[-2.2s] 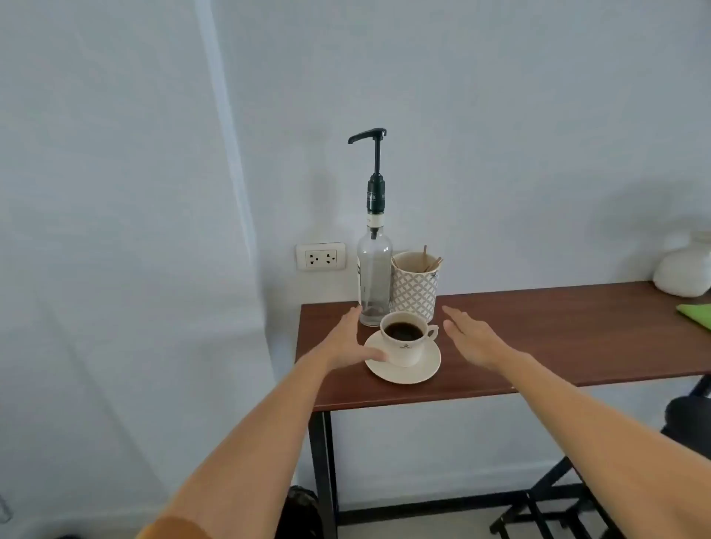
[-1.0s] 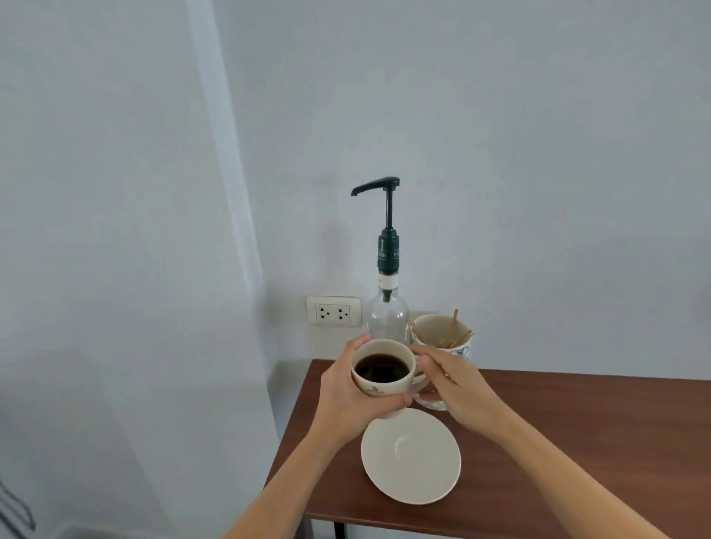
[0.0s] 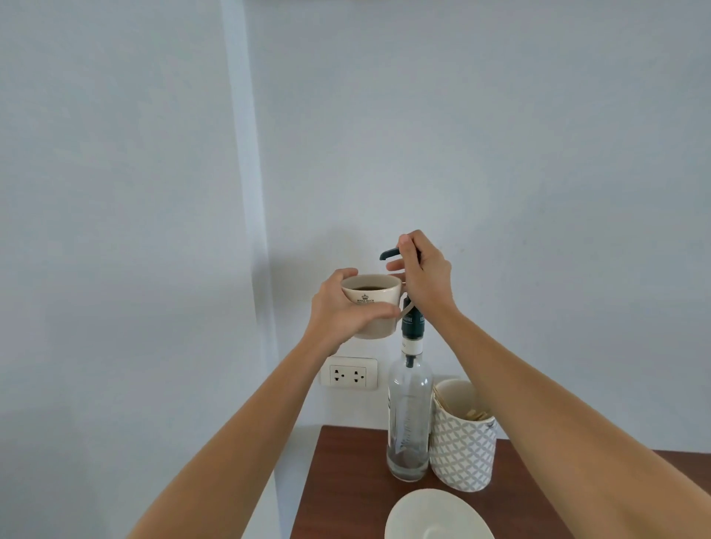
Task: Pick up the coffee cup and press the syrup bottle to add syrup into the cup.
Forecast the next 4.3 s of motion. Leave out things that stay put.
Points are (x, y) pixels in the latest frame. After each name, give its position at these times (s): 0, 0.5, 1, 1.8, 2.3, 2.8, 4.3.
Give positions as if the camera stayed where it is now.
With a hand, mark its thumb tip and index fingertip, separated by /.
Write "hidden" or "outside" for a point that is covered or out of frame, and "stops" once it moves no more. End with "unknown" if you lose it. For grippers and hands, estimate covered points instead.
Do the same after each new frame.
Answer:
right hand: (406, 237)/(400, 257) (405, 239)/(400, 258) (408, 241)/(400, 259) (408, 250)/(403, 266) (407, 245)/(402, 261) (410, 241)/(404, 260) (410, 254)/(402, 266)

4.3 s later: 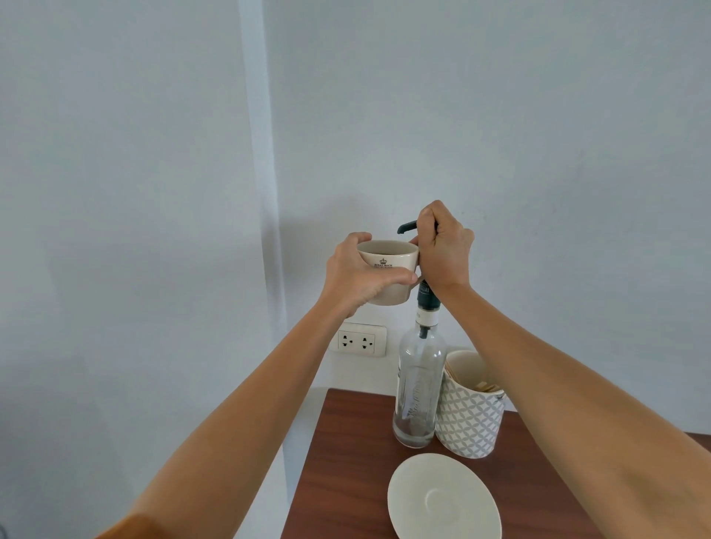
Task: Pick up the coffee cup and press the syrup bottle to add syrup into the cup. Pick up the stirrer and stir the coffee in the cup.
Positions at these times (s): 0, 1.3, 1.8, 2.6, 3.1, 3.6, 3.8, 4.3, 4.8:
white coffee cup: (388, 270) (388, 270) (394, 277) (427, 356) (452, 456) (446, 479) stops
dark green syrup pump head: (418, 224) (417, 224) (433, 221) (429, 211) stops
wooden stirrer: hidden hidden hidden hidden hidden hidden hidden (489, 387) (534, 344)
left hand: (415, 272)/(371, 234) (413, 270)/(371, 234) (424, 282)/(377, 241) (469, 393)/(415, 319) (475, 501)/(451, 425) (470, 526)/(446, 449) (472, 524)/(441, 440) (470, 514)/(429, 439) (469, 514)/(430, 444)
right hand: (430, 218)/(421, 231) (429, 216)/(420, 230) (444, 206)/(429, 206) (473, 343)/(444, 348) (491, 447)/(466, 443) (483, 469)/(460, 461) (480, 467)/(461, 456) (485, 390)/(487, 386) (594, 308)/(581, 316)

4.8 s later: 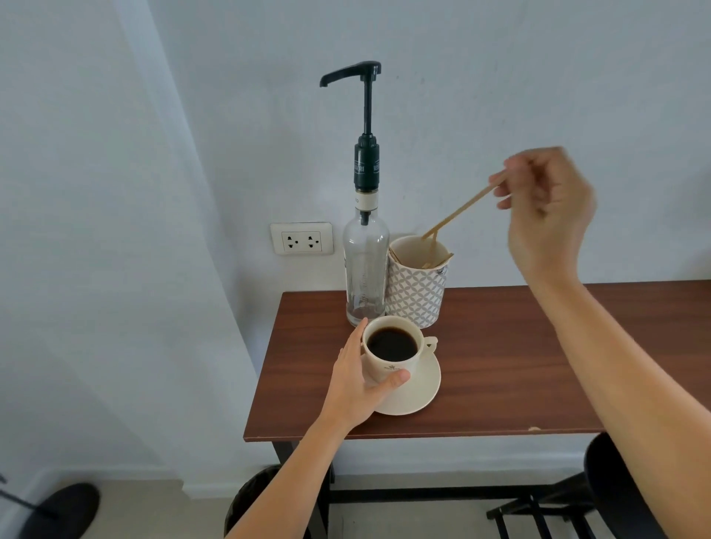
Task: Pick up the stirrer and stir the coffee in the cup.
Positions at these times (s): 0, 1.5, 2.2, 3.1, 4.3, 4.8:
wooden stirrer: (465, 206) (423, 314) (427, 311) (406, 314) (402, 320) (414, 310)
right hand: (523, 159)/(509, 168) (412, 307)/(419, 325) (421, 299)/(425, 318) (397, 304)/(398, 322) (392, 308)/(395, 324) (406, 297)/(409, 315)

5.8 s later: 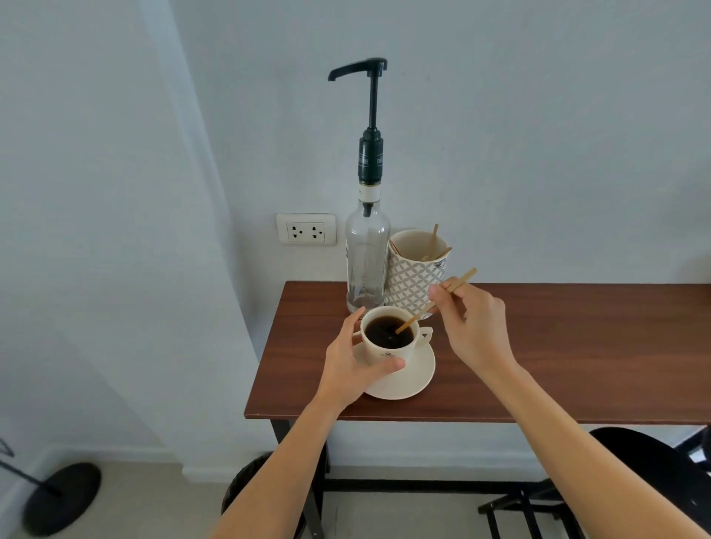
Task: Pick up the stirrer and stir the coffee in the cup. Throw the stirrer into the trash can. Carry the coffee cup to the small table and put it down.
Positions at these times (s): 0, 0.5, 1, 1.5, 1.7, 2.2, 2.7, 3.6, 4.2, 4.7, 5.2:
white coffee cup: (390, 337) (390, 337) (390, 337) (390, 337) (390, 337) (390, 337) (390, 337) (390, 376) (393, 436) (324, 529) outside
white saucer: (394, 366) (394, 366) (394, 366) (394, 366) (394, 366) (394, 366) (394, 366) (387, 403) (392, 470) outside outside
wooden stirrer: (437, 301) (441, 277) (199, 344) (188, 455) hidden hidden hidden hidden hidden hidden hidden
left hand: (404, 359)/(370, 310) (303, 303)/(298, 285) (152, 329)/(141, 307) (166, 341)/(157, 314) (165, 344)/(156, 316) (226, 317)/(221, 287) (358, 367)/(349, 337) (355, 407)/(346, 369) (355, 490)/(344, 439) outside unknown
right hand: (437, 283)/(435, 297) (460, 254)/(445, 270) (205, 333)/(204, 344) (216, 416)/(227, 414) (217, 402)/(229, 399) (247, 325)/(257, 315) (430, 374)/(425, 379) (403, 419)/(425, 390) (423, 496)/(436, 448) outside/(380, 515) unknown

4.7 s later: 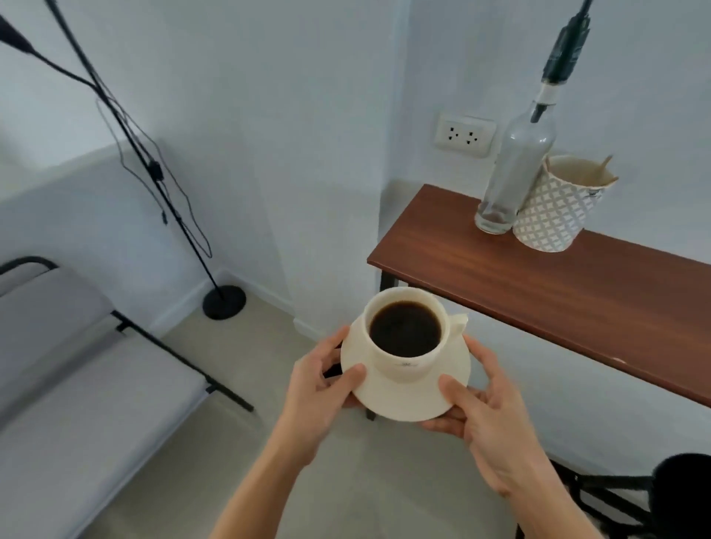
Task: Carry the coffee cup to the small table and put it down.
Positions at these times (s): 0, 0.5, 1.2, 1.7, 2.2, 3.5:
white coffee cup: (405, 333) (107, 429) outside outside outside outside
white saucer: (405, 365) (131, 459) outside outside outside outside
left hand: (361, 369)/(358, 328) outside unknown
right hand: (439, 379)/(452, 337) (135, 498)/(153, 421) outside outside outside outside

